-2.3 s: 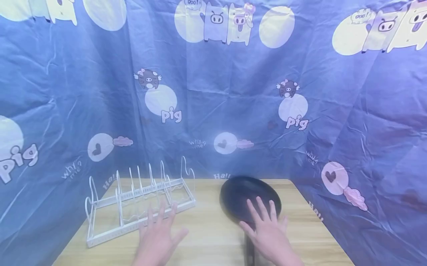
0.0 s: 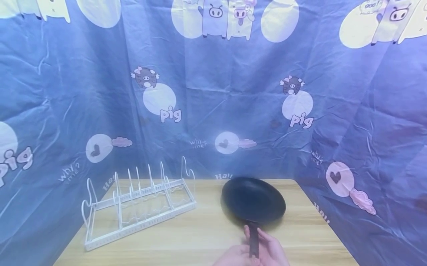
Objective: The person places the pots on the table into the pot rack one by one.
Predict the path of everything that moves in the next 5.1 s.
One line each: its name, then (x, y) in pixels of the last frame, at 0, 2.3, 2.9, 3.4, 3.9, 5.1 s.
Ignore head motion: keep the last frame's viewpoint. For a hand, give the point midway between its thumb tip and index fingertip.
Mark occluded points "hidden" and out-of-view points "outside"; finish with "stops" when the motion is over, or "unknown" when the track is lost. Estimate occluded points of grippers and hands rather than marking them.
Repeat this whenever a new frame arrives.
black frying pan: (254, 202) (227, 169) (205, 160) (189, 164) (184, 174) (180, 175)
left hand: (266, 265) (215, 263) (204, 252) (198, 253) (198, 257) (193, 246)
right hand: (255, 230) (217, 219) (200, 208) (189, 212) (184, 219) (185, 212)

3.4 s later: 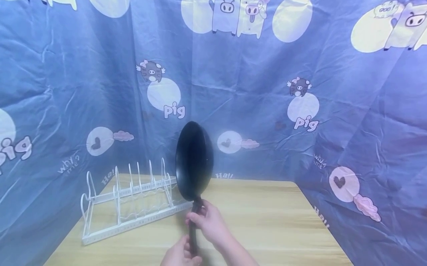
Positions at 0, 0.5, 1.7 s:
black frying pan: (194, 163) (188, 173) (183, 173)
left hand: (200, 253) (198, 257) (194, 245)
right hand: (192, 211) (187, 218) (187, 211)

